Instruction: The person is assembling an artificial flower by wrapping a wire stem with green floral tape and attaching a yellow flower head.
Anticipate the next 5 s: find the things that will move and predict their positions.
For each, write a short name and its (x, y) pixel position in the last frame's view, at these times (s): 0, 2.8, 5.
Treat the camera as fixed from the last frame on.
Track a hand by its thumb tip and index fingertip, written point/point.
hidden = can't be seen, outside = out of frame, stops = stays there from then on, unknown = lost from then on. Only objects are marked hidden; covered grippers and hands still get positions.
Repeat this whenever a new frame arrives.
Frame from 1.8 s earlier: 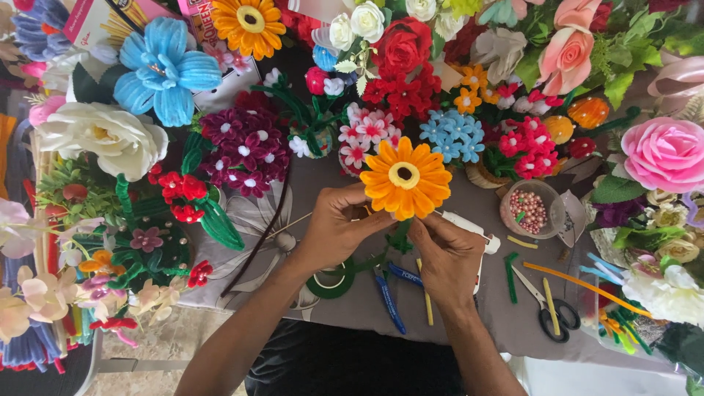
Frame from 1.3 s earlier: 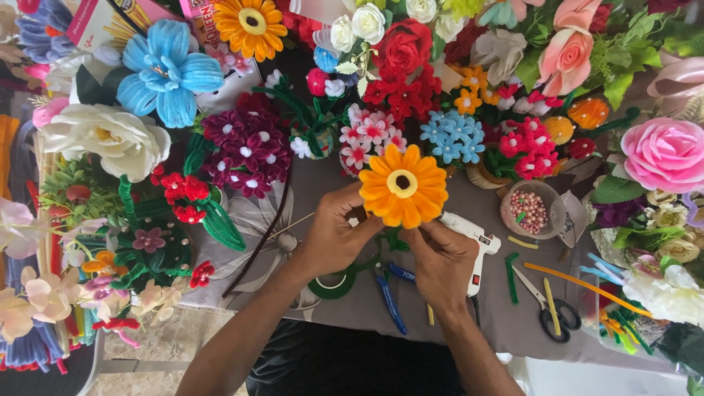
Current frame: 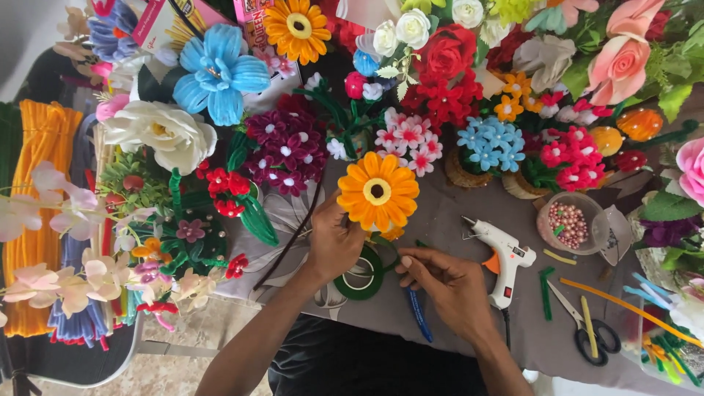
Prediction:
left hand: (366, 208)/(369, 211) (365, 205)/(367, 189) (364, 214)/(367, 199)

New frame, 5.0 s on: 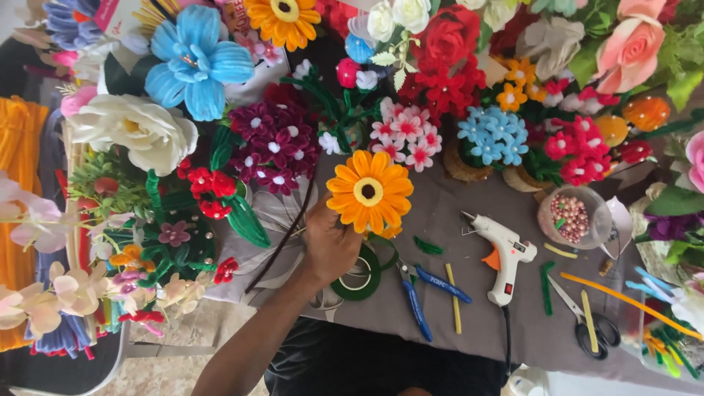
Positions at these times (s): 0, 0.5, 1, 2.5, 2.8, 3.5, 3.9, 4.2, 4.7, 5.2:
orange pipe-cleaner daisy with green stem: (368, 192) (373, 192) (377, 192) (371, 194) (390, 184) (411, 174) (438, 169) (434, 173) (428, 172) (429, 176)
small orange pot with white top: (388, 230) (388, 230) (388, 230) (418, 211) (432, 210) (420, 220) stops
left hand: (359, 211)/(361, 195) (361, 209)/(362, 191) (365, 206)/(368, 205) (372, 220)/(370, 208) (390, 208)/(391, 201) (404, 198)/(405, 174) (423, 193)/(430, 172) (419, 193)/(424, 174) (413, 193)/(417, 168) (415, 194)/(420, 168)

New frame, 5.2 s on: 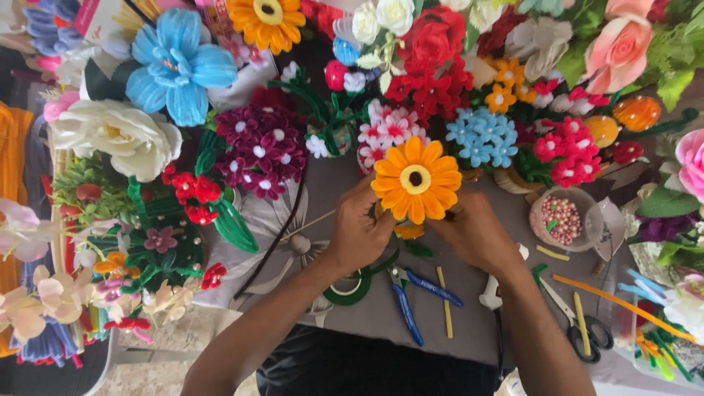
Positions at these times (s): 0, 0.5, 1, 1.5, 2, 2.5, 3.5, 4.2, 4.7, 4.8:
orange pipe-cleaner daisy with green stem: (416, 180) (415, 180) (416, 180) (418, 183) (416, 180) (414, 177) (415, 177) (415, 178) (390, 166) (383, 163)
left hand: (402, 199)/(407, 173) (402, 197)/(405, 168) (404, 198)/(408, 170) (407, 201)/(410, 172) (402, 198)/(408, 171) (405, 200)/(407, 173) (406, 199)/(410, 174) (406, 200)/(410, 175) (391, 199)/(394, 180) (388, 198)/(391, 180)
right hand: (419, 213)/(413, 208) (421, 215)/(416, 203) (420, 213)/(418, 208) (423, 215)/(421, 210) (420, 213)/(423, 214) (419, 212)/(419, 211) (418, 213)/(420, 214) (418, 212)/(422, 218) (413, 218)/(408, 206) (418, 210)/(408, 198)

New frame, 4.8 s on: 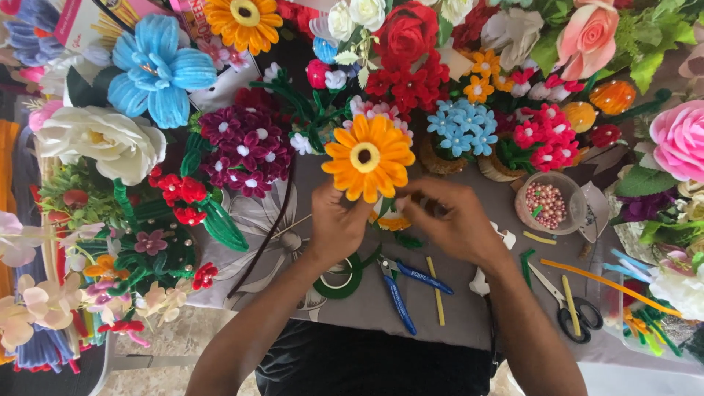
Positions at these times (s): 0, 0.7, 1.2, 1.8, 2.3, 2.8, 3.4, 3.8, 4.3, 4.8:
orange pipe-cleaner daisy with green stem: (367, 158) (382, 165) (375, 173) (373, 187) (378, 213) (361, 244) (360, 255) (356, 255) (358, 262) (357, 270)
left hand: (375, 193)/(377, 175) (393, 199)/(394, 177) (389, 207)/(391, 191) (382, 218)/(383, 197) (401, 205)/(406, 187) (374, 249)/(376, 211) (382, 241)/(379, 242) (368, 231)/(371, 233) (368, 230)/(374, 233) (378, 241)/(378, 249)
right hand: (402, 203)/(392, 191) (401, 199)/(395, 194) (402, 190)/(390, 189) (402, 208)/(401, 209) (421, 226)/(424, 227) (407, 242)/(397, 233) (387, 241)/(383, 235) (399, 232)/(396, 174) (382, 236)/(386, 232) (390, 239)/(387, 234)

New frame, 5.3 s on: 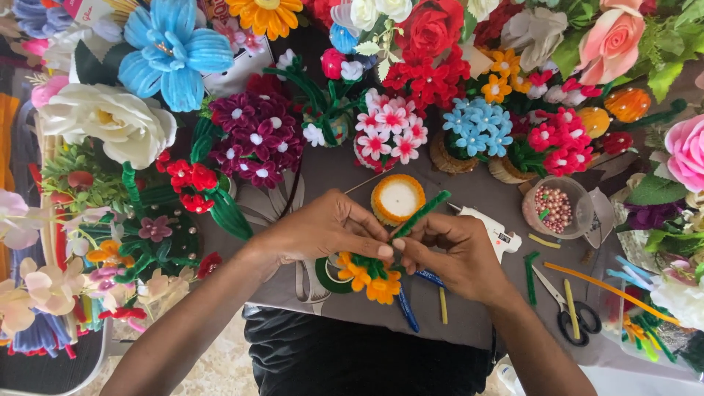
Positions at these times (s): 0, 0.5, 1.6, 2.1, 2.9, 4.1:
orange pipe-cleaner daisy with green stem: (372, 272) (370, 261) (372, 254) (368, 258) (368, 264) (362, 261)
left hand: (394, 255)/(396, 247) (387, 236)/(395, 236) (395, 233)/(393, 226) (386, 231)/(393, 234) (393, 247)/(396, 231) (388, 239)/(394, 239)
right hand: (400, 245)/(401, 248) (401, 234)/(399, 240) (403, 226)/(400, 231) stops

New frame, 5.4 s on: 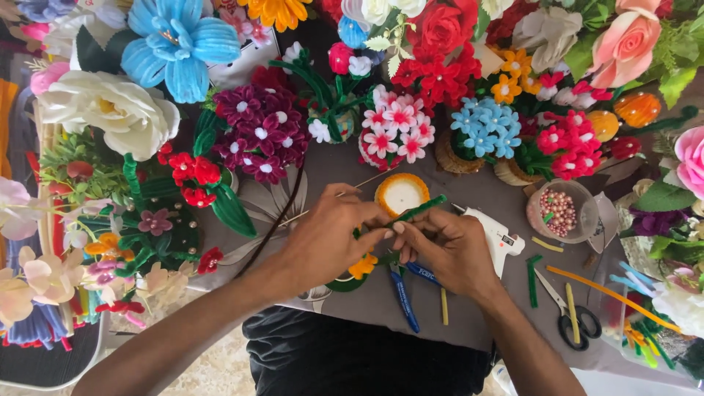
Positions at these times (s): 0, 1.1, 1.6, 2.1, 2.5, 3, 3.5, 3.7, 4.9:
orange pipe-cleaner daisy with green stem: (363, 262) (358, 260) (362, 260) (351, 267) (358, 268) (356, 255) (366, 253) (373, 251) (393, 222)
left hand: (384, 231)/(386, 227) (392, 238)/(391, 224) (381, 229)/(387, 231) (386, 239)/(389, 252) (387, 239)/(387, 236) (383, 226)/(383, 234) (402, 235)/(408, 216) (396, 224)/(395, 221) (394, 223)/(389, 230)
right hand: (400, 227)/(395, 230) (402, 228)/(398, 229) (397, 225)/(392, 230) (398, 234)/(395, 238) (399, 231)/(396, 233) (403, 226)/(395, 226) (414, 216)/(409, 218) (414, 217)/(409, 223) (412, 226)/(406, 225)

